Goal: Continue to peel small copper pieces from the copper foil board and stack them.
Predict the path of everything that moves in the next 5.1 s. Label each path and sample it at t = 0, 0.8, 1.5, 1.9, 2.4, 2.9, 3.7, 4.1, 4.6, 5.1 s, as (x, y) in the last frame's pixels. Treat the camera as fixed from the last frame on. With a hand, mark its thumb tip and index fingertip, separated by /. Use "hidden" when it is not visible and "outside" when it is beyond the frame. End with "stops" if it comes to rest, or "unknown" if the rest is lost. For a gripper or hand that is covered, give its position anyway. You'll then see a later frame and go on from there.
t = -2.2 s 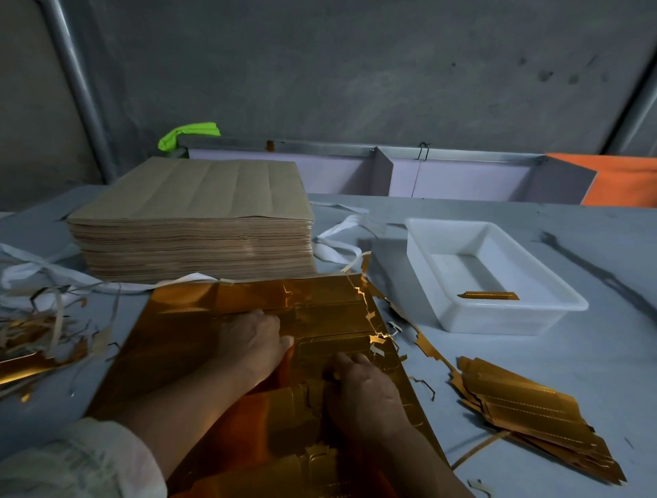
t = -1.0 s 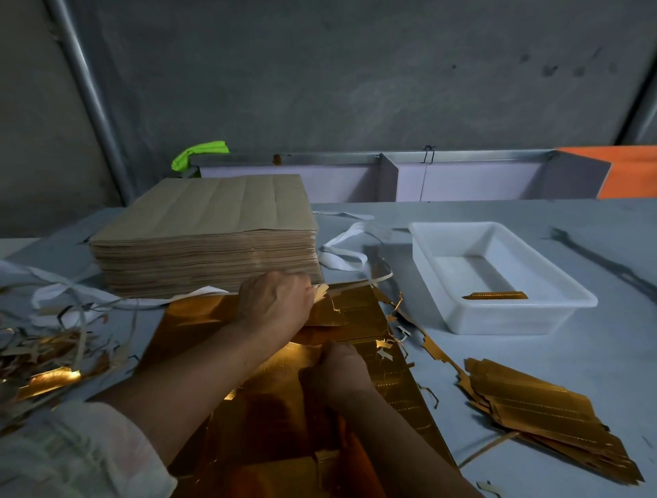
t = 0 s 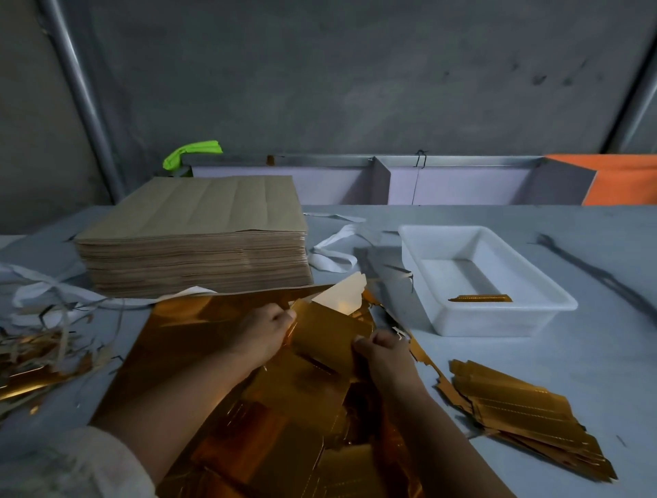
bunch of small copper foil pieces: (326, 339) (319, 358) (329, 363) (309, 373) (323, 359) (326, 354) (335, 355) (305, 391) (313, 373) (316, 367)
left hand: (291, 308)/(292, 322) (303, 292)/(291, 303) (293, 306)/(297, 318) (289, 297)/(293, 309) (283, 308)/(288, 323) (289, 304)/(289, 328) (269, 307)/(266, 344) (263, 336)/(257, 356) (246, 449)/(250, 366) (249, 435)/(252, 379)
right hand: (354, 333)/(355, 351) (353, 349)/(352, 353) (359, 356)/(358, 356) (338, 371)/(344, 359) (350, 342)/(346, 345) (359, 354)/(352, 353) (369, 352)/(363, 347) (338, 372)/(335, 371) (346, 365)/(342, 365) (348, 364)/(345, 364)

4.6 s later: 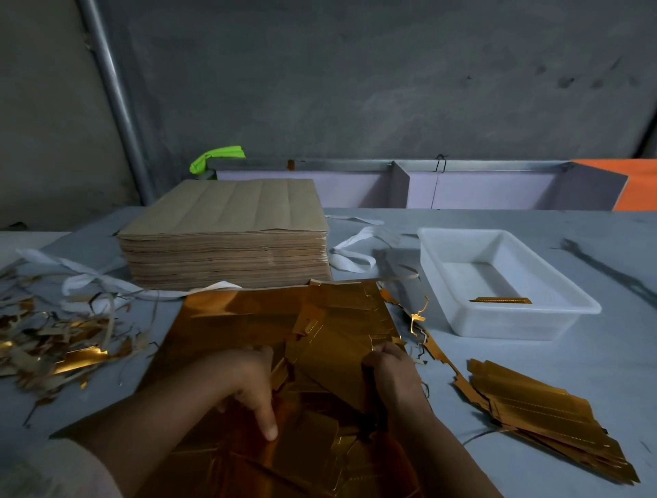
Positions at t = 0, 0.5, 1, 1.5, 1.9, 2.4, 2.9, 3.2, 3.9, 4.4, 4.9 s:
bunch of small copper foil pieces: (334, 365) (336, 358) (350, 345) (334, 342) (340, 349) (358, 344) (389, 327) (385, 329) (362, 359) (357, 369) (363, 365)
left hand: (271, 430)/(274, 356) (274, 417)/(276, 368) (300, 353)/(301, 342) (306, 308)/(307, 303) (312, 310)/(312, 306) (314, 300)/(307, 321) (305, 342)/(293, 348) (316, 343)/(290, 343) (310, 299)/(297, 305) (326, 318)/(305, 301) (318, 289)/(319, 289)
right hand: (365, 358)/(361, 358) (367, 357)/(364, 357) (378, 348)/(376, 345) (363, 344)/(365, 349) (369, 347)/(372, 338) (384, 354)/(385, 345) (405, 340)/(406, 339) (402, 342)/(405, 341) (390, 351)/(385, 333) (381, 353)/(376, 336) (387, 350)/(379, 337)

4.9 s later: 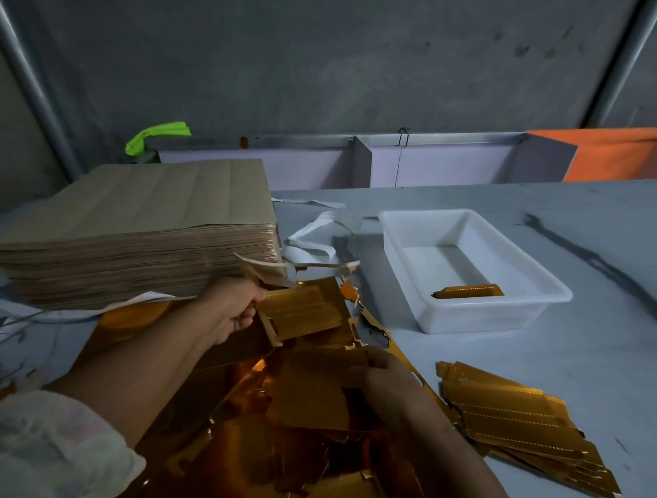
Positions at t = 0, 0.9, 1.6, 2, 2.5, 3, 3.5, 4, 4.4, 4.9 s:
bunch of small copper foil pieces: (318, 388) (303, 391) (306, 408) (304, 401) (308, 389) (337, 373) (336, 358) (303, 392) (302, 403) (300, 409)
long thin waste strip with copper tab: (328, 266) (355, 305) (359, 306) (358, 303) (358, 297) (353, 297) (353, 322) (354, 347) (353, 351) (347, 340)
short thin waste strip: (262, 263) (284, 286) (289, 284) (286, 276) (284, 270) (265, 276) (289, 292) (295, 338) (284, 350) (274, 353)
left hand: (263, 297)/(265, 297) (266, 313)/(274, 315) (257, 291)/(264, 311) (254, 283)/(262, 306) (251, 279)/(260, 299) (230, 281)/(243, 301) (270, 307)/(282, 312) (264, 316)/(270, 321) (249, 328)/(256, 347) (248, 329)/(257, 346)
right hand: (346, 368)/(337, 351) (336, 357)/(332, 338) (336, 372)/(334, 353) (334, 376)/(332, 356) (339, 376)/(349, 336) (365, 382)/(365, 360) (361, 357)/(366, 350) (337, 377)/(345, 356) (336, 387)/(340, 366) (334, 386)/(338, 366)

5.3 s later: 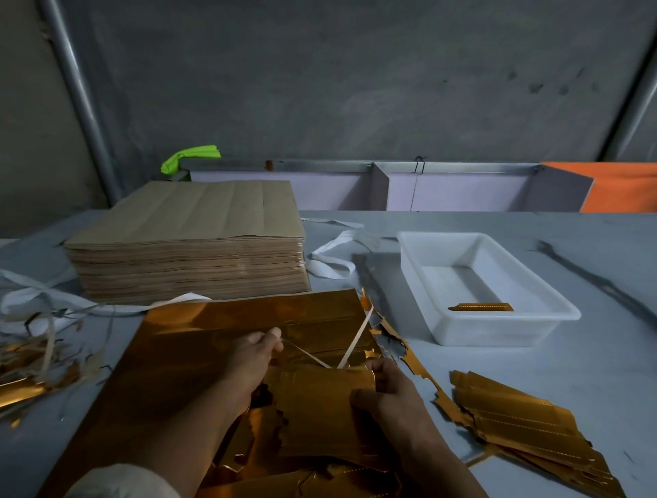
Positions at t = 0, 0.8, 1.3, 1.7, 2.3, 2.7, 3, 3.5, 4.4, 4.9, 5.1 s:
bunch of small copper foil pieces: (324, 413) (332, 394) (338, 400) (333, 408) (332, 408) (333, 405) (334, 406) (341, 390) (339, 389) (331, 334) (331, 332)
long thin waste strip with copper tab: (356, 338) (376, 334) (376, 336) (380, 337) (349, 310) (337, 303) (331, 282) (331, 297) (333, 301) stops
short thin waste strip: (310, 355) (302, 338) (288, 340) (275, 343) stops
left hand: (275, 328)/(283, 343) (267, 318)/(259, 320) (347, 329)/(335, 335) (374, 350)/(362, 348) (354, 325)/(348, 337) (341, 314)/(339, 326) (321, 300)/(323, 313) (323, 316)/(319, 330) (317, 362)/(333, 341) (302, 325)/(304, 302) (300, 321)/(298, 293)
right hand: (350, 392)/(355, 370) (358, 378)/(367, 363) (359, 377)/(369, 362) (358, 379)/(362, 362) (358, 377)/(360, 364) (360, 379)/(363, 366) (358, 383)/(361, 372) (370, 370)/(378, 359) (375, 390)/(377, 352) (369, 387)/(378, 349) (363, 362)/(379, 331)

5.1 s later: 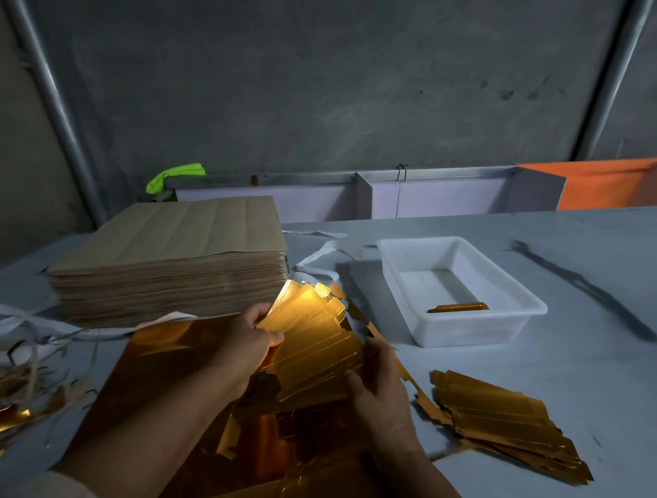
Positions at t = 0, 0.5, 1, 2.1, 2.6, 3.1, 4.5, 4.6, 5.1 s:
bunch of small copper foil pieces: (311, 341) (313, 341) (344, 363) (336, 364) (334, 367) (329, 367) (302, 355) (302, 354) (318, 356)
left hand: (282, 332)/(279, 305) (281, 336)/(282, 314) (322, 366)/(327, 345) (324, 360)/(308, 350) (325, 366)/(312, 355) (320, 362)/(306, 350) (288, 354)/(282, 339) (286, 353)/(280, 341) (292, 324)/(303, 320)
right hand: (342, 367)/(356, 337) (349, 348)/(339, 352) (356, 365)/(357, 341) (372, 338)/(362, 343) (375, 333)/(365, 338) (371, 348)/(363, 353) (376, 342)/(368, 353) (375, 332)/(359, 353) (349, 358)/(346, 354)

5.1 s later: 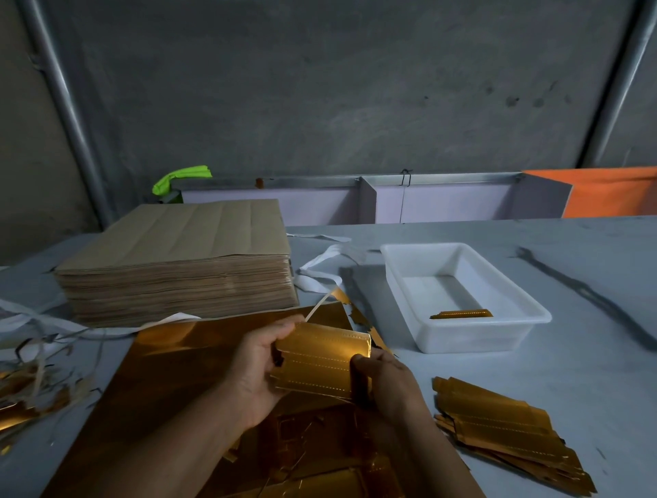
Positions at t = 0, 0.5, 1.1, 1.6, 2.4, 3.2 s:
bunch of small copper foil pieces: (320, 360) (317, 368) (340, 373) (342, 384) (340, 378) (338, 380)
left hand: (295, 328)/(307, 324) (290, 329)/(295, 323) (332, 379)/(311, 346) (320, 387)/(308, 364) (320, 383)/(310, 365) (324, 391)/(319, 364)
right hand: (352, 362)/(349, 358) (346, 383)/(348, 373) (378, 366)/(376, 351) (379, 362)/(380, 358) (370, 343)/(369, 359) (366, 366)/(371, 355)

